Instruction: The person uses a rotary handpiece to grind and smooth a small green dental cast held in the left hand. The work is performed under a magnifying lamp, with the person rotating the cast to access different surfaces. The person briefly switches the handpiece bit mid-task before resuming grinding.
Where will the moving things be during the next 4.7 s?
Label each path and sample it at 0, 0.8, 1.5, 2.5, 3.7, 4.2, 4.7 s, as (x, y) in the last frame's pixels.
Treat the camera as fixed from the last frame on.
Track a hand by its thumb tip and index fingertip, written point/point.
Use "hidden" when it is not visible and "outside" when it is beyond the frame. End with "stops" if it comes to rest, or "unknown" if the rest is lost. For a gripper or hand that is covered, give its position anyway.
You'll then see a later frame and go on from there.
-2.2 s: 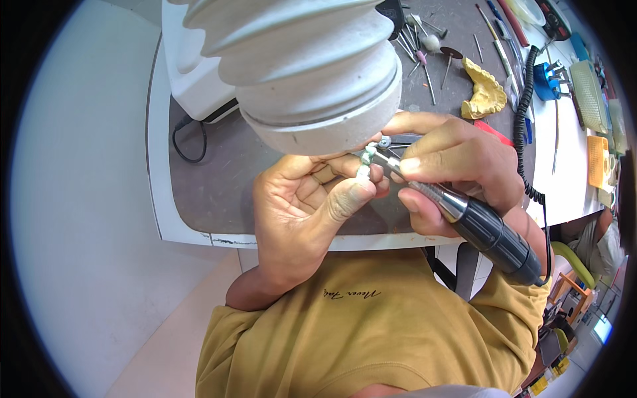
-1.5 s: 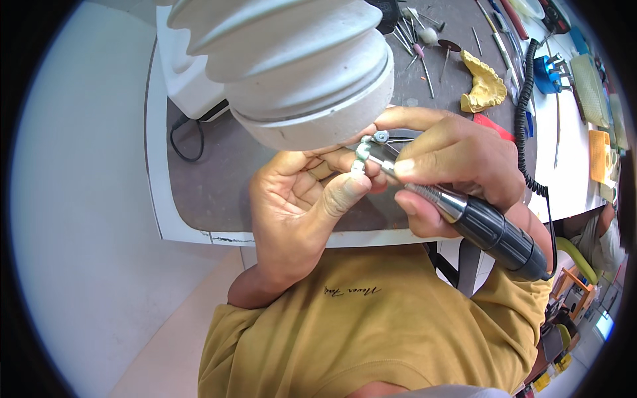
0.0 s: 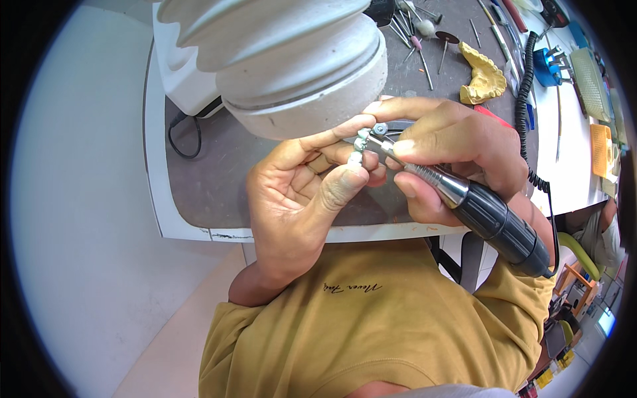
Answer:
green-tipped grinding bit: (366, 137) (371, 136) (364, 143) (364, 151) (363, 143) (377, 141) (363, 150)
right hand: (400, 174)/(407, 153) (403, 175)/(412, 150) (397, 176)/(403, 155) (399, 179)/(402, 161) (398, 180)/(403, 159) (409, 178)/(418, 153) (395, 184)/(400, 164)

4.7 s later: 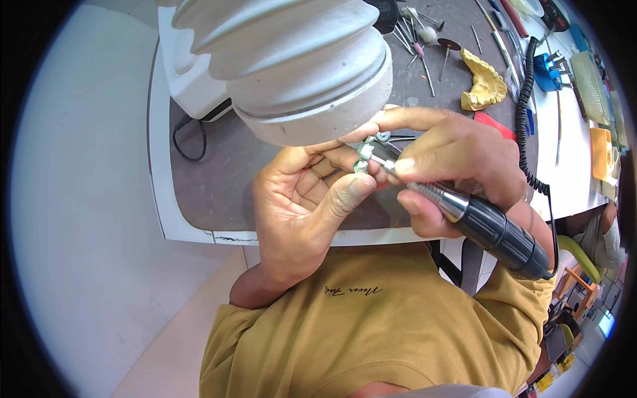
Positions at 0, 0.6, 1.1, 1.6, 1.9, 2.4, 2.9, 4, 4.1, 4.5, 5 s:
small green dental cast: (364, 156) (365, 158) (365, 160) (348, 148) (340, 143) (335, 144) (335, 144) (362, 154) (362, 159) (366, 168) (362, 169)
black and silver rotary handpiece: (476, 215) (485, 214) (488, 210) (591, 193) (558, 223) (507, 254) (529, 258) (466, 253) (472, 243) (466, 247) (457, 247)
green-tipped grinding bit: (369, 154) (384, 150) (384, 139) (509, 167) (496, 214) (481, 264) (461, 310) (375, 163) (370, 151) (382, 169) (371, 170)
left hand: (364, 183)/(360, 128) (377, 179)/(356, 120) (372, 180)/(354, 126) (342, 156)/(347, 144) (324, 159)/(325, 131) (510, 250)/(535, 230) (444, 220)/(481, 203) (345, 155)/(348, 117) (342, 159)/(346, 117) (348, 170)/(351, 133) (350, 174)/(350, 136)
right hand: (400, 187)/(405, 168) (416, 193)/(420, 163) (427, 187)/(429, 155) (569, 171)/(536, 158) (530, 212)/(520, 207) (492, 294)/(492, 296) (497, 299)/(484, 287) (402, 227)/(440, 191) (403, 215)/(439, 175) (400, 235)/(443, 189) (388, 229)/(424, 190)

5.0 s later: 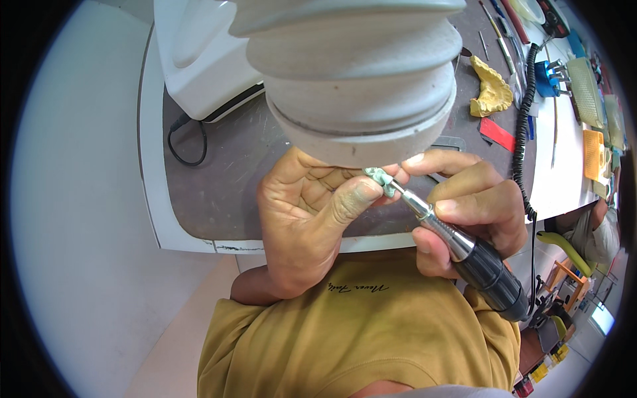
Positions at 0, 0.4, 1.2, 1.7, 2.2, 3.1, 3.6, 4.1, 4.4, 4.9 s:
black and silver rotary handpiece: (472, 258) (471, 256) (471, 258) (467, 265) (470, 267) (468, 266) (468, 271) (467, 267) stops
green-tipped grinding bit: (389, 181) (392, 173) (389, 178) (381, 183) (387, 187) (386, 184) (385, 194) (385, 188) (389, 180) (397, 182)
left hand: (366, 184)/(366, 145) (361, 179)/(363, 141) (354, 178)/(362, 146) (359, 180)/(366, 140) (364, 189)/(364, 149) (366, 190)/(357, 157) (367, 192)/(360, 156) (370, 197)/(368, 160) (369, 197)/(367, 159) (368, 192)/(369, 156)
right hand: (404, 240)/(443, 203) (404, 236)/(447, 201) (398, 229)/(436, 206) (393, 230)/(426, 212) (395, 237)/(429, 215) (397, 240)/(436, 206) (402, 242)/(436, 213) (402, 237)/(437, 209) stops

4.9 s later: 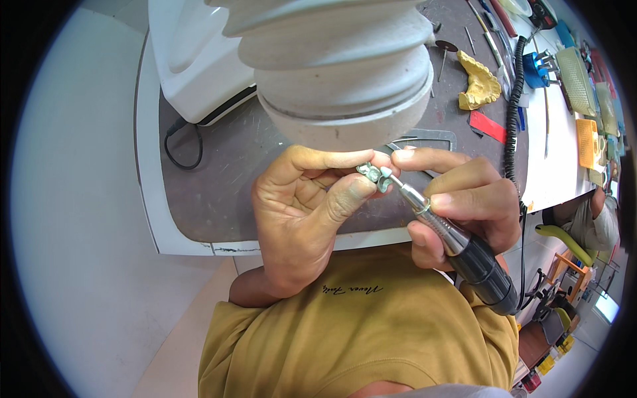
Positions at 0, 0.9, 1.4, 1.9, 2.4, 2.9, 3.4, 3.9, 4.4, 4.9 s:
small green dental cast: (374, 176) (367, 173) (369, 176) (369, 176) (371, 176) (372, 177) (371, 176) (370, 167) (331, 151) (339, 149)
black and silver rotary handpiece: (467, 253) (467, 257) (463, 254) (470, 253) (463, 252) (466, 253) (475, 255) (494, 235) (547, 191) (526, 257)
green-tipped grinding bit: (388, 174) (385, 179) (380, 181) (384, 181) (374, 179) (376, 181) (388, 183) (419, 142) (507, 258) (560, 233)
left hand: (360, 185)/(359, 150) (352, 176)/(348, 150) (352, 181)/(347, 155) (352, 181)/(347, 152) (357, 185)/(353, 151) (357, 190)/(352, 155) (356, 183)/(353, 154) (359, 176)/(349, 149) (316, 167)/(316, 142) (513, 248)/(551, 230)
right hand: (396, 224)/(430, 200) (401, 232)/(437, 201) (393, 237)/(426, 198) (402, 235)/(434, 204) (396, 231)/(426, 200) (401, 235)/(428, 203) (407, 239)/(435, 204) (440, 212)/(476, 163) (540, 196)/(522, 188) (541, 282)/(523, 267)

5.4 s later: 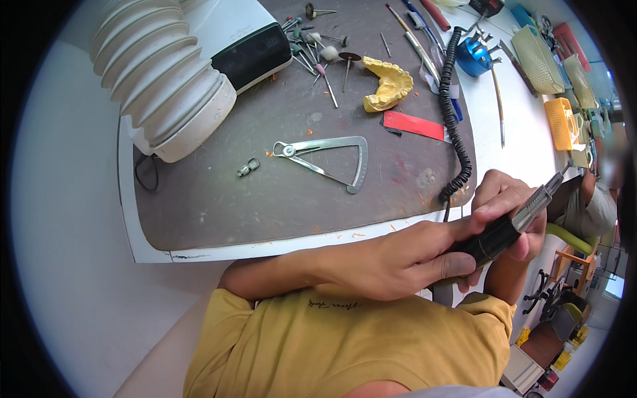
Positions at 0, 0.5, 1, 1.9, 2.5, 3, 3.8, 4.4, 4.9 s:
black and silver rotary handpiece: (500, 234) (437, 168) (432, 164) (418, 147) (421, 146) (420, 147) (422, 142) (484, 228) (442, 249)
thin metal bur bit: hidden hidden hidden (403, 41) (412, 61) (413, 64) (401, 50) hidden hidden
left hand: (474, 270)/(486, 260) (440, 199)/(451, 186) (433, 199)/(446, 187) (421, 172)/(439, 167) (424, 174)/(440, 169) (423, 173)/(440, 169) (423, 165)/(444, 156) (459, 236)/(475, 205) (270, 181)/(274, 148)
right hand: (528, 266)/(478, 217) (451, 84)/(428, 105) (399, 44)/(390, 40) (411, 46)/(402, 38) (408, 43)/(401, 29) (415, 51)/(405, 42) (411, 136)/(433, 150) (561, 287)/(436, 320) (399, 284)/(381, 281)

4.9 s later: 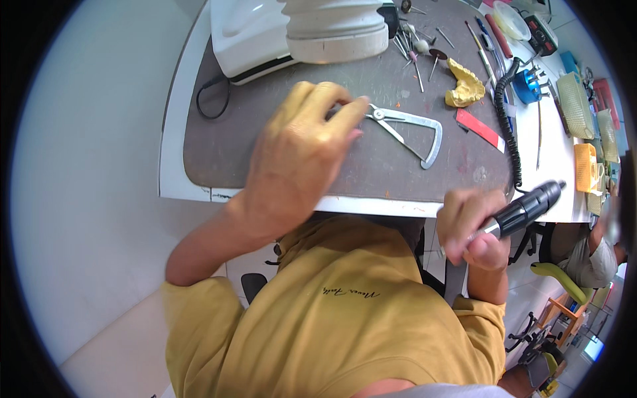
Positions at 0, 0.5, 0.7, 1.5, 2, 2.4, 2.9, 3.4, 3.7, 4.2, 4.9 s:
black and silver rotary handpiece: (510, 219) (465, 157) (484, 130) (440, 125) (435, 127) (437, 129) (437, 128) (440, 124) (437, 129) stops
left hand: (349, 139)/(369, 107) (366, 88)/(374, 75) (363, 95)/(370, 78) (336, 109)/(317, 70) (333, 109)/(320, 71) unknown
right hand: (472, 247)/(451, 247) (409, 147)/(404, 140) (428, 108)/(429, 99) (390, 99)/(410, 84) (386, 99)/(405, 90) (390, 95)/(410, 90) (388, 96)/(407, 89) (389, 94)/(407, 86) (387, 97)/(403, 87) stops

